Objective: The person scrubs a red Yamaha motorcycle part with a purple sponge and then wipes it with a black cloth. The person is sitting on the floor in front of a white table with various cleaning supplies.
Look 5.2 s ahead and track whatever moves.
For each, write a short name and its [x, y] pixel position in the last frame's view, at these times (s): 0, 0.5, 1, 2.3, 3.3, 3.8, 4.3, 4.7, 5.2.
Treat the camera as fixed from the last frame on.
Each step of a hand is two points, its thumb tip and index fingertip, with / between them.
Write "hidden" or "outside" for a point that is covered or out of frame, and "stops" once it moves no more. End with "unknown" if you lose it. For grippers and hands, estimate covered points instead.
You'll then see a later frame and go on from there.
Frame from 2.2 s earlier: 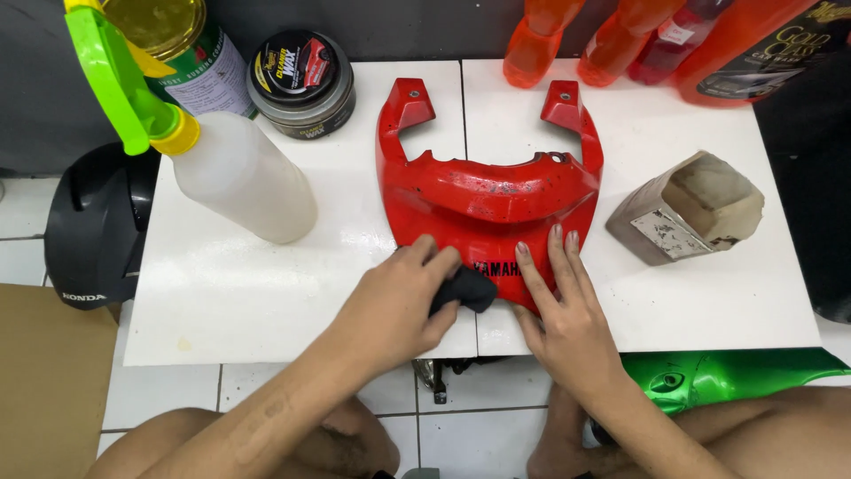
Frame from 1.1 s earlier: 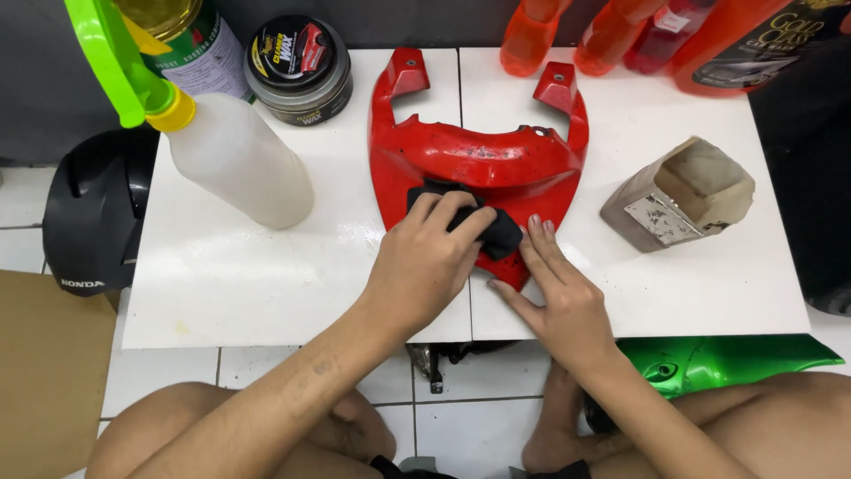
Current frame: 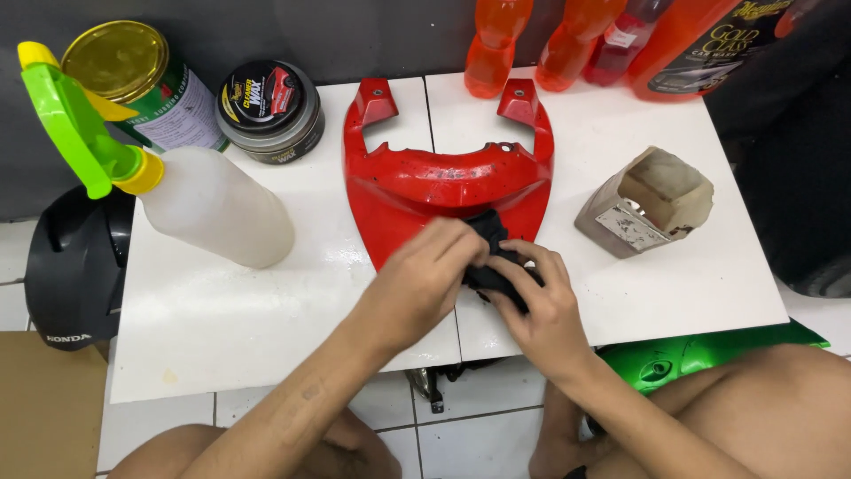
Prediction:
black cloth: [492, 259] [509, 253] [549, 205] [521, 229] [491, 249] [486, 259] [477, 265] [505, 242] [496, 273]
left hand: [467, 259]/[482, 255] [473, 266]/[440, 155] [484, 272]/[445, 155] [490, 274]/[449, 157] [467, 286]/[448, 158] [474, 283]/[449, 159] [461, 282]/[445, 160] [475, 284]/[449, 161] [493, 288]/[481, 217]
right hand: [488, 285]/[488, 257] [498, 266]/[502, 217] [539, 201]/[544, 175] [513, 243]/[504, 220] [486, 281]/[473, 245] [484, 285]/[469, 259] [478, 285]/[461, 266] [501, 261]/[490, 233] [514, 269]/[498, 224]

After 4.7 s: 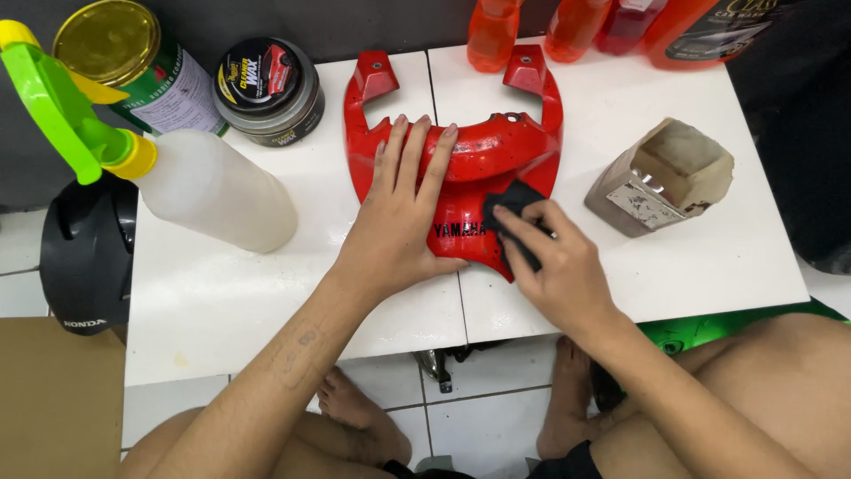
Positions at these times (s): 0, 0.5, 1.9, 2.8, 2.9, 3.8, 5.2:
black cloth: [513, 218] [502, 250] [491, 251] [492, 248] [485, 249] [484, 232] [467, 273]
left hand: [481, 261]/[453, 132] [499, 265]/[487, 191] [430, 266]/[436, 213] [453, 258]/[409, 152] [445, 253]/[410, 162] [436, 233]/[421, 187] [439, 257]/[455, 249]
right hand: [509, 238]/[498, 209] [522, 246]/[505, 199] [580, 184]/[543, 175] [547, 258]/[597, 161] [533, 262]/[569, 172] [521, 212]/[538, 176] [506, 269]/[494, 285]

